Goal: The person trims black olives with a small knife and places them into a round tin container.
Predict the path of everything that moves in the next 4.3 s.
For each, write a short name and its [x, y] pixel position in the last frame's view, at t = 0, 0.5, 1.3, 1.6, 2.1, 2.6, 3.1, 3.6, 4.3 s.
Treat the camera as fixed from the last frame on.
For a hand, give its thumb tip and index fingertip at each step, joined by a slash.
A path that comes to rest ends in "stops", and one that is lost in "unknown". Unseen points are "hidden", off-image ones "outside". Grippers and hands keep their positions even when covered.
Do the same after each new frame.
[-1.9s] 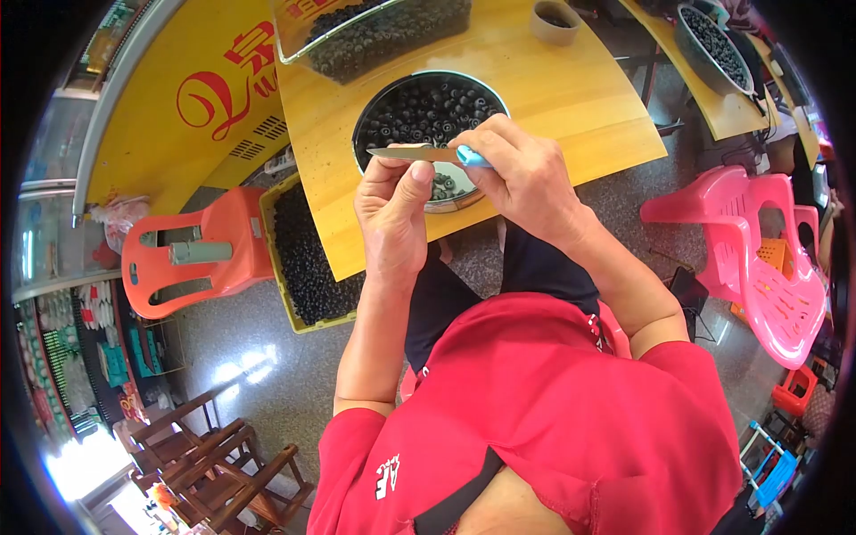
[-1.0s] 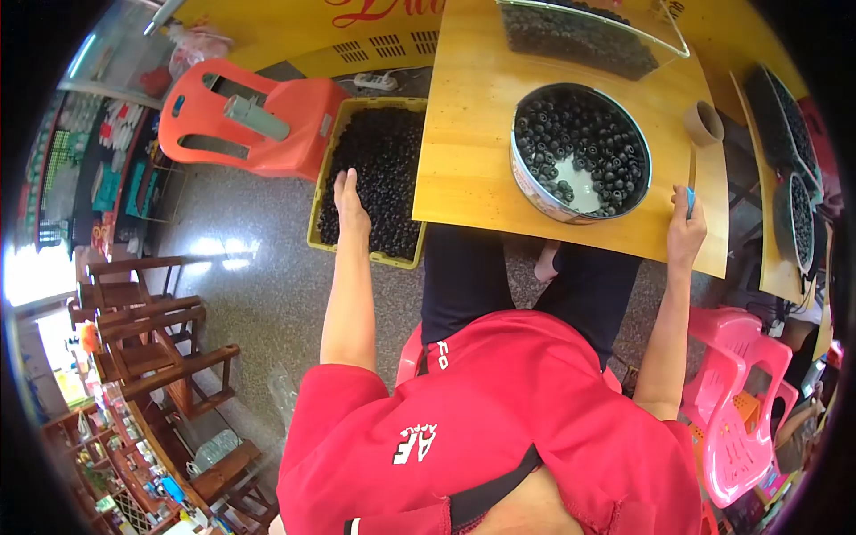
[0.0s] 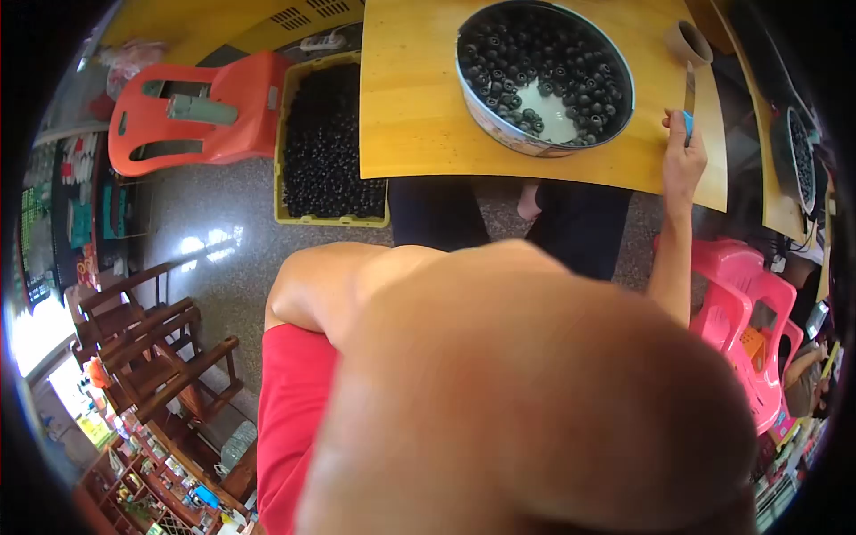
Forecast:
small knife with blue handle: [689, 107] [690, 106] [689, 108] [689, 108] [690, 105] [692, 105] [686, 107] [687, 109] [708, 126]
left hand: [626, 429]/[611, 444] [648, 465]/[623, 472] [358, 434]/[328, 371] outside/[322, 498] outside outside [303, 33]/outside [548, 96]/[553, 89] [583, 67]/[594, 66]
right hand: [680, 117]/[674, 116] [676, 110]/[668, 109] [676, 115]/[669, 113] [676, 116]/[671, 111] [676, 115]/[669, 111] [677, 115]/[669, 110] [675, 114]/[668, 112] [678, 115]/[671, 116] [696, 125]/[683, 125]

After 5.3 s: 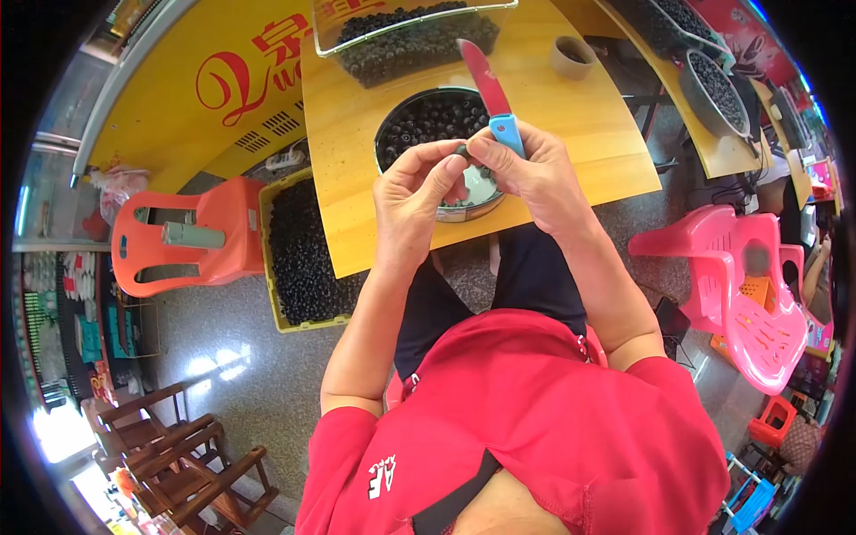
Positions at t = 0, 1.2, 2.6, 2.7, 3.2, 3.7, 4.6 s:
small knife with blue handle: [498, 107] [467, 142] [565, 126] [566, 126] [523, 124] [518, 125] [468, 162]
black olive: [463, 151] [446, 166] hidden hidden hidden hidden hidden
black olive: hidden hidden hidden hidden [491, 147] [481, 158] [464, 165]
left hand: [458, 162]/[458, 146] [440, 174]/[441, 155] [468, 191]/[462, 175] [469, 188]/[465, 174] [478, 143]/[479, 142] [478, 171]/[476, 150] [458, 169]/[458, 154]
right hand: [479, 144]/[478, 153] [484, 157]/[488, 148] [555, 145]/[540, 152] [556, 147]/[541, 154] [501, 158]/[498, 154] [502, 157]/[495, 163] [489, 178]/[493, 162]

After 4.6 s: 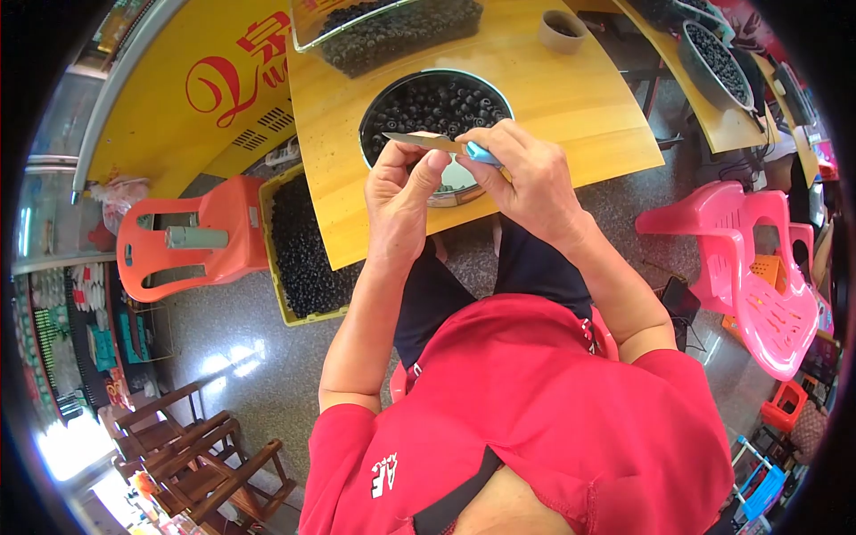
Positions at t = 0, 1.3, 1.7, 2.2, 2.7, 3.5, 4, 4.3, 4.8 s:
small knife with blue handle: [447, 144] [528, 92] [536, 97] [528, 97] [507, 102] [488, 102] [448, 148] [452, 150] [473, 119]
black olive: hidden hidden hidden hidden [461, 133] [449, 146] [438, 141] [442, 143] [442, 152]
left hand: [436, 153]/[437, 137] [404, 110]/[415, 109] [446, 146]/[439, 133] [469, 139]/[465, 131] [468, 149]/[464, 128] [454, 157]/[451, 144] [432, 151]/[436, 137] [435, 152]/[436, 138] [441, 162]/[435, 148]
right hand: [470, 160]/[474, 143] [515, 112]/[507, 123] [525, 116]/[517, 126] [518, 119]/[510, 124] [483, 131]/[476, 127] [468, 137]/[465, 142] [468, 163]/[474, 146] [475, 160]/[477, 144] [465, 153]/[473, 152]

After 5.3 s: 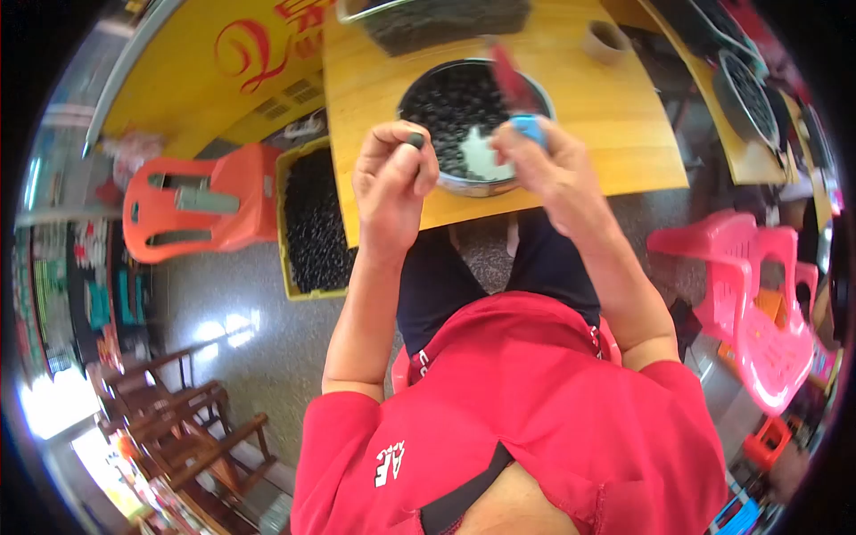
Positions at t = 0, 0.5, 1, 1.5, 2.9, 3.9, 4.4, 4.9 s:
small knife with blue handle: [518, 102] [584, 112] [597, 121] [611, 124] [536, 103] [540, 108] [506, 142] [526, 116]
left hand: [405, 153]/[416, 139] [281, 242]/[297, 228] [355, 147]/[356, 126] [467, 146]/[468, 136] [495, 146]/[488, 131] [497, 159]/[496, 148] [497, 151]/[493, 146] [492, 154]/[501, 144]
right hand: [509, 135]/[499, 146] [569, 127]/[557, 133] [583, 133]/[572, 140] [597, 138]/[586, 144] [516, 129]/[508, 134] [523, 137]/[511, 145] [518, 164]/[527, 153] [528, 146]/[536, 140]

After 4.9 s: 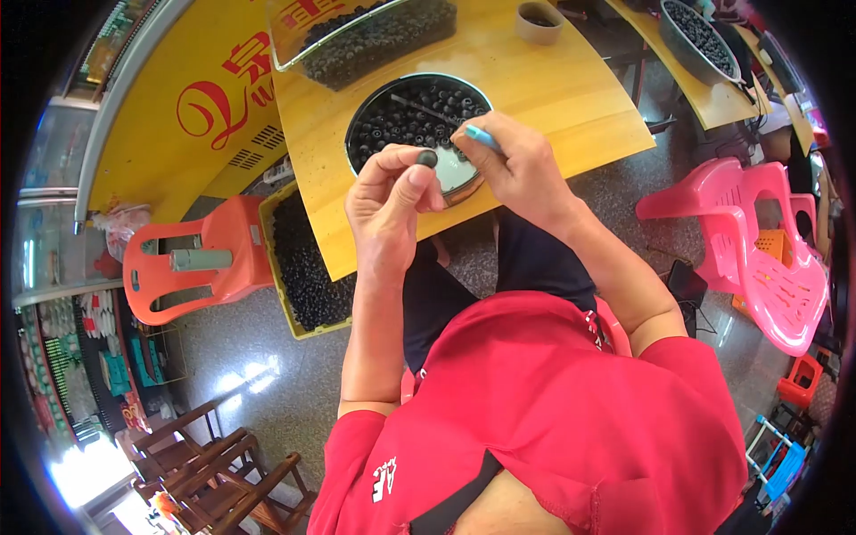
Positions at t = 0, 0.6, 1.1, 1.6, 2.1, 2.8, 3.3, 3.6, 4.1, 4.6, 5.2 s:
small knife with blue handle: [452, 122] [457, 117] [428, 157] [431, 158] [457, 119] [530, 119] [496, 110] [475, 108] [477, 103] [472, 106] [447, 151]
black olive: [427, 159] [428, 157] [426, 149] [425, 150] [375, 160] hidden hidden hidden hidden hidden hidden
black olive: hidden hidden hidden hidden hidden hidden hidden [443, 134] [439, 140] [443, 149] [432, 151]
left hand: [418, 169]/[426, 157] [424, 169]/[422, 154] [417, 165]/[422, 149] [416, 169]/[423, 150] [366, 169]/[382, 156] [404, 167]/[401, 158] [456, 139]/[453, 122] [450, 149]/[447, 125] [437, 147]/[438, 133] [445, 161]/[442, 143] [434, 160]/[430, 149]
right hand: [461, 150]/[468, 142] [449, 150]/[449, 165] [459, 166]/[461, 154] [457, 168]/[460, 152] [470, 137]/[479, 128] [529, 140]/[537, 139] [489, 134]/[481, 156] [468, 127]/[460, 150] [455, 142]/[455, 145] [461, 135]/[460, 149] [467, 162]/[473, 151]

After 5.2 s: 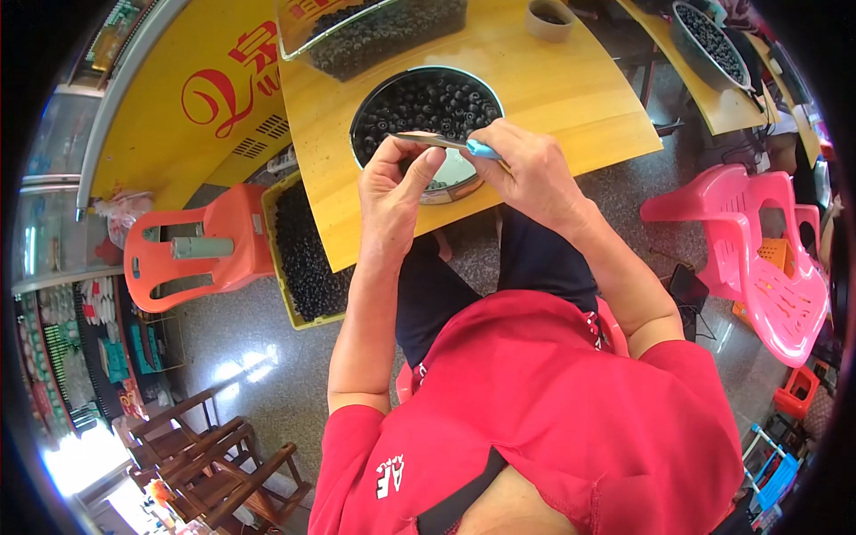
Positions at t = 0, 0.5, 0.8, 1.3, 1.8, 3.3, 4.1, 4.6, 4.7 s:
small knife with blue handle: [453, 144] [502, 94] [471, 95] [457, 108] [537, 97] [515, 97] [507, 103] [472, 101] [465, 105]
black olive: [437, 144] [419, 153] [424, 152] [428, 155] [373, 140] hidden hidden hidden hidden
left hand: [439, 153]/[435, 142] [421, 167]/[416, 155] [430, 163]/[424, 148] [435, 167]/[427, 148] [368, 114]/[386, 113] [424, 121]/[423, 133] [455, 151]/[443, 138] [439, 155]/[423, 140] [433, 156]/[416, 143]
right hand: [473, 157]/[479, 145] [500, 104]/[505, 102] [462, 125]/[469, 129] [445, 136]/[443, 159] [532, 103]/[502, 116] [512, 114]/[489, 129] [495, 132]/[492, 146] [451, 139]/[446, 141] [446, 138]/[440, 142]

